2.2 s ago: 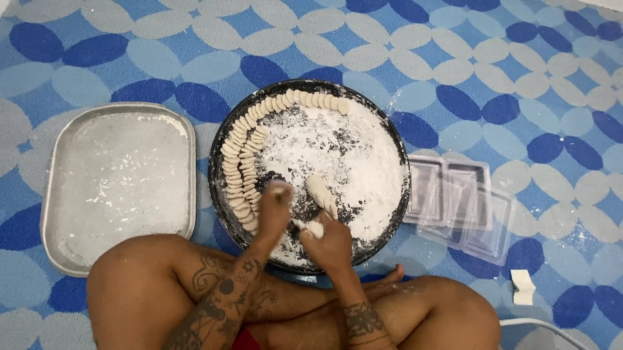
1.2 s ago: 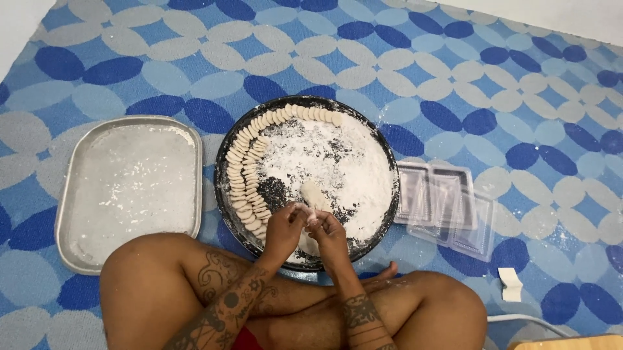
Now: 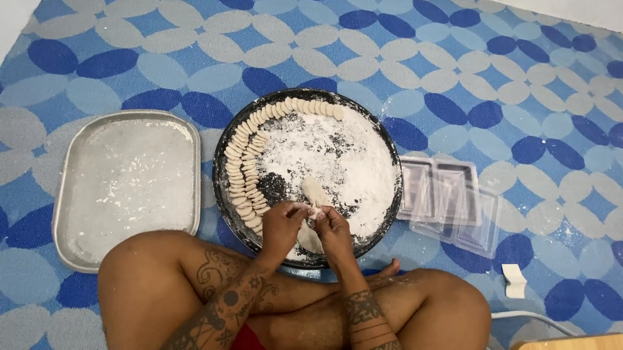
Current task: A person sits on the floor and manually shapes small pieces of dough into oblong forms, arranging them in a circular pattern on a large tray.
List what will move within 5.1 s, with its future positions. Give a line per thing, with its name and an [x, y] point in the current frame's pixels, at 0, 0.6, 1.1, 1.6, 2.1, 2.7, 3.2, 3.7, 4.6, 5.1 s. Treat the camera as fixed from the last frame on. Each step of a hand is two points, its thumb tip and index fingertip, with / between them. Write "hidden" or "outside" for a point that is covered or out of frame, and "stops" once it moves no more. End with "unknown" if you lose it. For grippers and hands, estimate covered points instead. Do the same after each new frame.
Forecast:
left hand: [308, 208]/[308, 208] [311, 218]/[314, 214] [316, 217]/[303, 203] [311, 214]/[314, 214] [301, 206]/[312, 208] [307, 212]/[309, 210] [306, 206]/[310, 215] [313, 211]/[318, 215] [316, 216]/[320, 217] [301, 206]/[303, 217]
right hand: [320, 212]/[312, 212] [325, 210]/[323, 210] [322, 211]/[313, 212] [321, 212]/[313, 216] [314, 213]/[315, 206] [316, 217]/[322, 199] [321, 211]/[322, 205] [323, 209]/[316, 208] [327, 207]/[322, 207] [309, 211]/[309, 214]

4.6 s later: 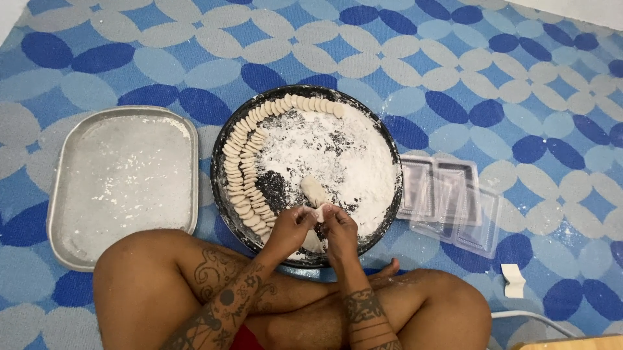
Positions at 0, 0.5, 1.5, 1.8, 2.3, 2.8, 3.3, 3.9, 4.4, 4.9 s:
large white dough lump: [311, 240] [311, 240] [305, 228] [304, 224] [309, 220] [318, 229] [314, 215] [325, 212] [334, 210] [327, 219]
small dough piece: [318, 213] [306, 209] [259, 116] [259, 121] [265, 128] hidden hidden hidden hidden hidden
left hand: [316, 214]/[320, 216] [300, 204]/[302, 215] [262, 127]/[262, 132] [257, 128]/[254, 139] [301, 213]/[303, 191] [305, 234]/[310, 223] [302, 216]/[303, 213] [317, 220]/[306, 233] [295, 211]/[304, 219] [302, 219]/[303, 217]
right hand: [327, 205]/[322, 205] [309, 209]/[309, 212] [291, 221]/[293, 219] [292, 237]/[307, 218] [302, 224]/[310, 217] [311, 225]/[309, 219] [312, 216]/[310, 211] [324, 214]/[320, 209] [326, 212]/[330, 208] [315, 220]/[313, 202]

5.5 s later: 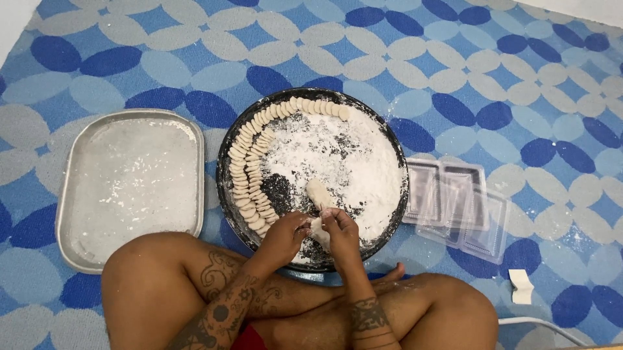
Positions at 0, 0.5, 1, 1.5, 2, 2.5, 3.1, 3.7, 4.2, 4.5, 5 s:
small dough piece: [309, 225] [311, 222] [311, 218] [314, 218] [312, 221] [312, 216] [303, 213] [318, 216] [312, 217] stops
right hand: [327, 213]/[319, 214] [342, 214]/[338, 213] [313, 224]/[313, 210] [319, 215]/[310, 216] [317, 214]/[311, 223] [314, 219]/[314, 220] [356, 206]/[357, 208] [325, 216]/[324, 214] [321, 216]/[310, 218] [322, 214]/[312, 222] [326, 211]/[317, 213]

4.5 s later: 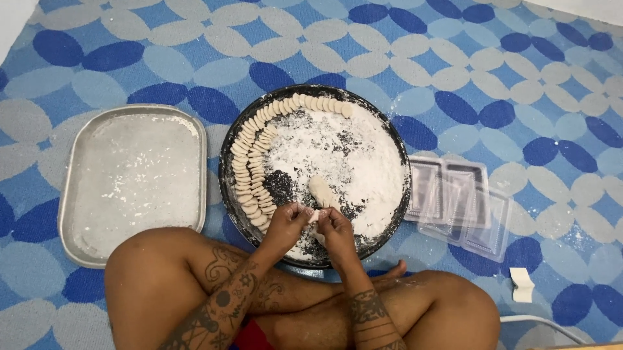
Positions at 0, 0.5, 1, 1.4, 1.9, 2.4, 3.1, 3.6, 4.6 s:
right hand: [324, 211]/[315, 219] [328, 208]/[320, 210] [319, 216]/[311, 216] [320, 215]/[314, 216] [311, 213]/[312, 211] [317, 213]/[318, 208] [320, 209]/[315, 215] [324, 209]/[317, 212] [301, 218]/[310, 206]

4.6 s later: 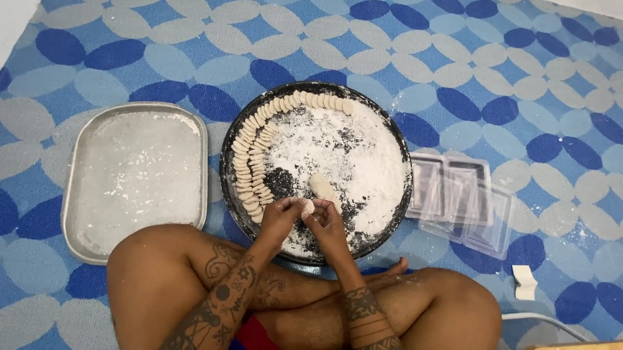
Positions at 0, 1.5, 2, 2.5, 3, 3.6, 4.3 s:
large white dough lump: hidden hidden hidden [322, 225] [316, 225] [330, 197] [336, 214]
small dough piece: [308, 208] [313, 209] [307, 212] [283, 157] [276, 119] [282, 123] hidden
left hand: [308, 203]/[309, 212] [311, 205]/[310, 214] [300, 204]/[307, 212] [280, 160]/[278, 158] [267, 123]/[267, 130] [320, 196]/[316, 194] [322, 234]/[316, 235]
right hand: [302, 214]/[312, 203] [314, 210]/[308, 212] [311, 213]/[311, 213] [315, 234]/[325, 220] [310, 236]/[327, 211] [330, 198]/[328, 193] [316, 205]/[321, 213]

